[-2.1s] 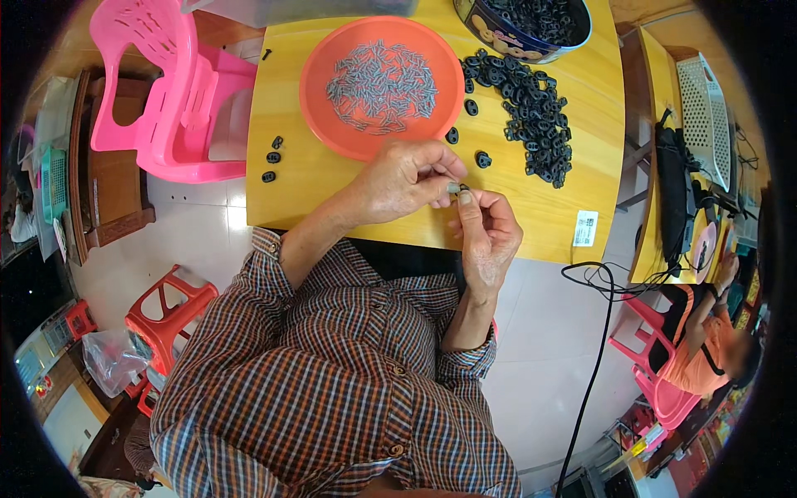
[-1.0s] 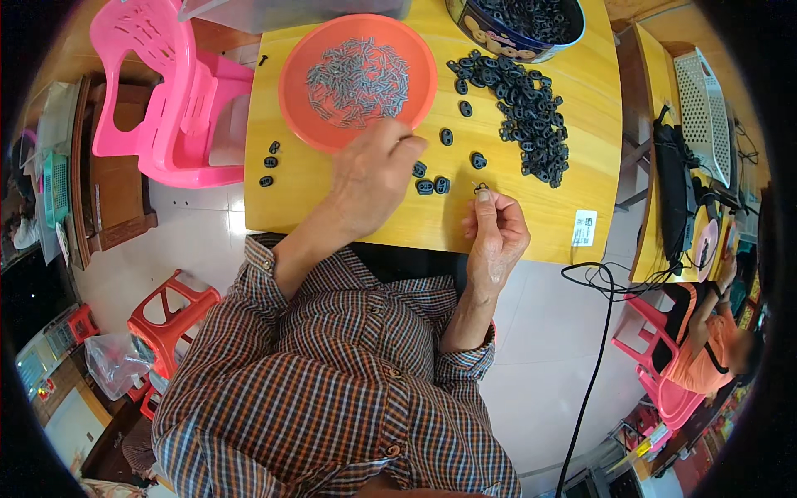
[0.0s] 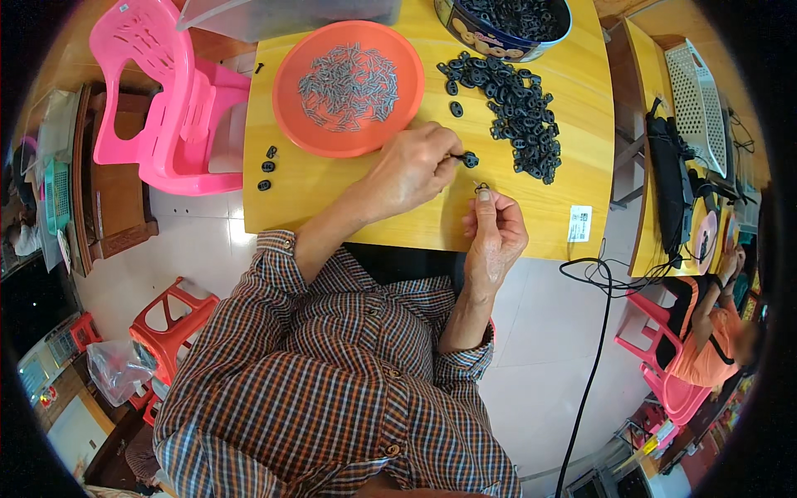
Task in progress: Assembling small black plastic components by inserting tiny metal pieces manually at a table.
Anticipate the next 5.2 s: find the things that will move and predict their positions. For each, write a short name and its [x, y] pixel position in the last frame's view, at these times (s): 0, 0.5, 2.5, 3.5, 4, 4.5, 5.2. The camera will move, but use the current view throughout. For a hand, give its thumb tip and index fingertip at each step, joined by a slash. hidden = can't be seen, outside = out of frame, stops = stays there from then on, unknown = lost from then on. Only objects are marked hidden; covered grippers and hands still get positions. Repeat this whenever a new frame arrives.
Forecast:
black oval plastic housing: [460, 169] [470, 185] [472, 178] [465, 188] [451, 195] [444, 205] [431, 182]
small black plastic insert: [482, 187] [495, 186] [482, 190] [474, 194] [457, 201] [449, 211] hidden
left hand: [446, 160]/[452, 149] [458, 192]/[475, 177] [460, 186]/[479, 165] [451, 192]/[474, 181] [437, 202]/[461, 187] [429, 210]/[455, 196] [421, 192]/[427, 174]
right hand: [487, 193]/[481, 196] [500, 194]/[497, 192] [488, 197]/[484, 198] [478, 198]/[475, 201] [462, 204]/[459, 207] [455, 210]/[451, 213] [469, 191]/[476, 186]

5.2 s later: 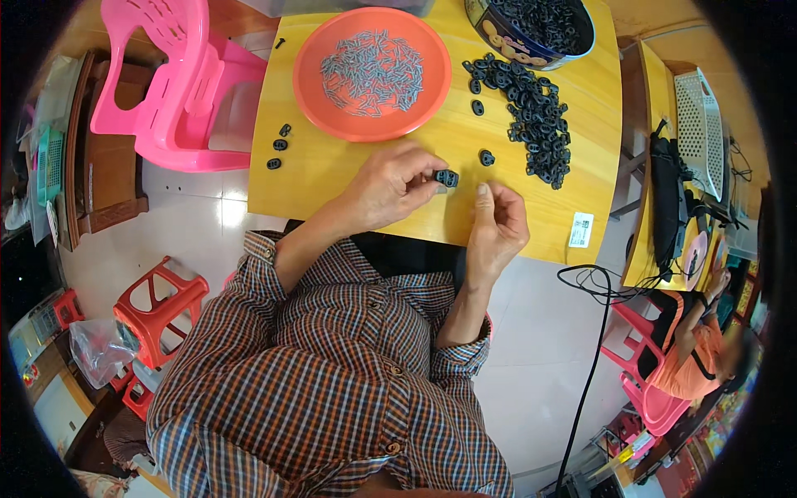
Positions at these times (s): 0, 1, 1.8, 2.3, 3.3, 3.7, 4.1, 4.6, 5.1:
black oval plastic housing: [486, 157] [476, 179] [459, 180] [462, 170] [464, 177] [459, 164] [457, 158] [463, 148] [469, 139]
small black plastic insert: hidden hidden [481, 188] [483, 183] [490, 171] stops
small black plastic insert: hidden hidden hidden hidden hidden [481, 178] [490, 177] [492, 180] [497, 181]
left hand: [433, 185]/[441, 168] [443, 178]/[458, 156] [449, 180]/[462, 169] [450, 171]/[461, 162] [455, 179]/[462, 168] [447, 163]/[455, 159] [450, 160]/[463, 150] [461, 154]/[464, 146] [460, 180]/[463, 162]
right hand: [479, 189]/[486, 184] [491, 184]/[481, 181] [495, 192]/[488, 190] [491, 185]/[491, 179] [473, 188]/[469, 190] [490, 185]/[489, 191] [499, 183]/[495, 189] [506, 184]/[502, 187] [506, 186]/[505, 175]

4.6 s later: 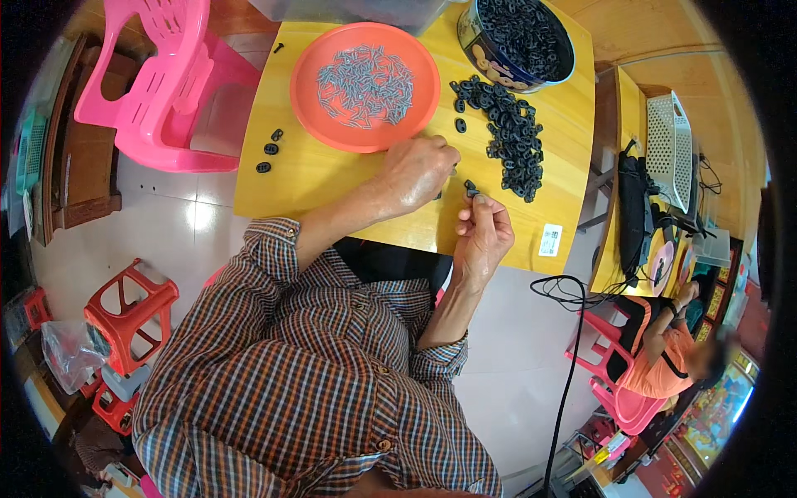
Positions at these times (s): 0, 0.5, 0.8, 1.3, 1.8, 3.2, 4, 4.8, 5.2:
small black plastic insert: [472, 193] [477, 194] [477, 198] [460, 199] [445, 196] [438, 180] [442, 179] stops
left hand: [445, 168]/[448, 161] [443, 192]/[448, 176] [427, 199]/[433, 188] [415, 192]/[420, 181] [434, 197]/[437, 191] [385, 156]/[376, 121] [379, 162]/[373, 130] [369, 158]/[370, 146] [372, 154]/[372, 148]
right hand: [485, 197]/[481, 200] [484, 199]/[484, 189] [484, 204]/[484, 196] [469, 205]/[464, 199] [452, 202]/[448, 198] [443, 185]/[443, 183] [445, 185]/[447, 183] [447, 186]/[448, 182] [454, 184]/[450, 181]

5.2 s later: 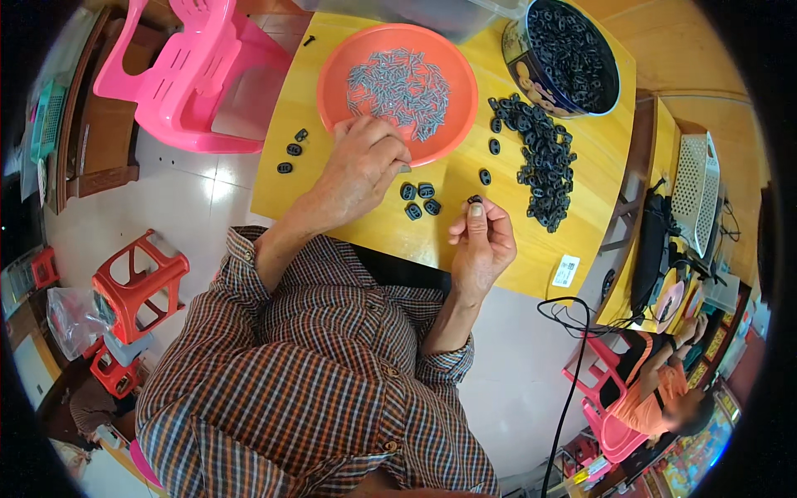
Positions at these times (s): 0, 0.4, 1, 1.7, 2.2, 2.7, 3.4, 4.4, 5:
black oval plastic housing: [484, 177] [484, 177] [484, 177] [484, 177] [484, 177] [484, 177] [484, 177] hidden [491, 205]
small black plastic insert: [474, 199] [476, 206] [475, 213] [471, 210] [468, 213] [475, 213] [474, 213] [511, 220] [510, 222]
left hand: [401, 166]/[402, 160] [436, 187]/[444, 177] [455, 201]/[468, 192] [457, 203]/[468, 195] [455, 207]/[463, 199] [460, 210]/[472, 200] [460, 204]/[460, 206] [459, 182]/[484, 174] [483, 210]/[501, 195]
right hand: [480, 206]/[477, 201] [484, 215]/[476, 215] [483, 218]/[474, 219] [478, 217]/[470, 216] [473, 221]/[468, 225] [480, 222]/[472, 225] [480, 221]/[474, 222] [515, 227]/[508, 232] [515, 230]/[507, 233]

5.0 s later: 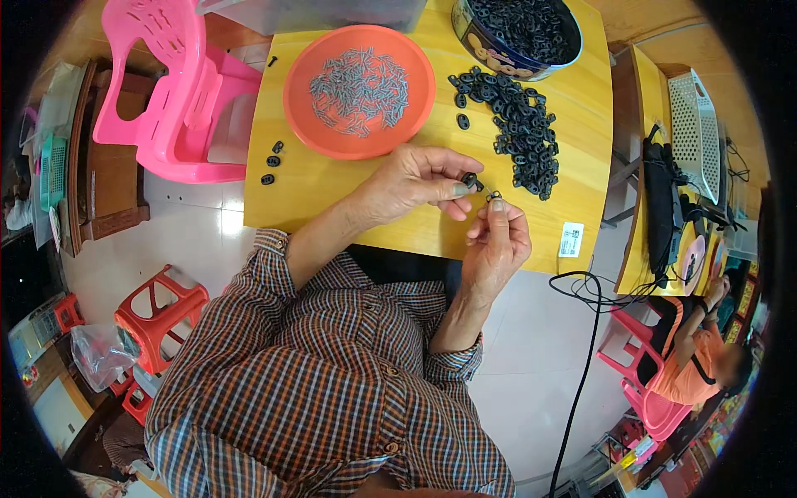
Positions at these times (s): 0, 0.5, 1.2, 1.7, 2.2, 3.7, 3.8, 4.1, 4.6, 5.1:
small black plastic insert: [494, 195] [488, 195] [483, 195] [479, 195] [482, 196] [480, 195] stops
right hand: [502, 203]/[494, 207] [495, 204]/[489, 209] [488, 203]/[483, 209] [486, 202]/[481, 208] [488, 203]/[483, 209] [486, 202]/[481, 208] stops

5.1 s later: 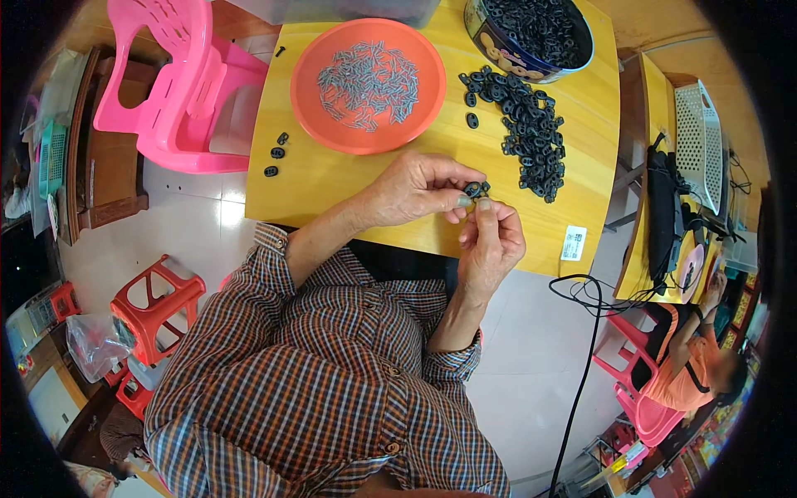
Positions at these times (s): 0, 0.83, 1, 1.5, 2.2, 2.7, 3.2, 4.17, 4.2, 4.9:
black oval plastic housing: [472, 189] [471, 189] [471, 190] [471, 193] [463, 196] [458, 203] [455, 210] [427, 185] [428, 185] [421, 174]
small black plastic insert: [482, 195] [480, 195] [479, 195] [478, 197] [469, 202] [463, 209] hidden hidden hidden hidden
left hand: [461, 196]/[481, 182] [459, 196]/[479, 182] [459, 198]/[478, 184] [459, 201]/[477, 187] [451, 201]/[470, 189] [446, 211]/[464, 197] [444, 218]/[459, 207] [421, 197]/[424, 176] [421, 197]/[423, 176] [406, 168]/[400, 151]
right hand: [489, 202]/[483, 210] [485, 202]/[476, 205] [484, 200]/[477, 206] [483, 202]/[477, 208] [476, 207]/[469, 209] [468, 210]/[464, 214] [464, 213]/[460, 218] [492, 195]/[499, 185] [491, 195]/[499, 184] [492, 199]/[499, 196]

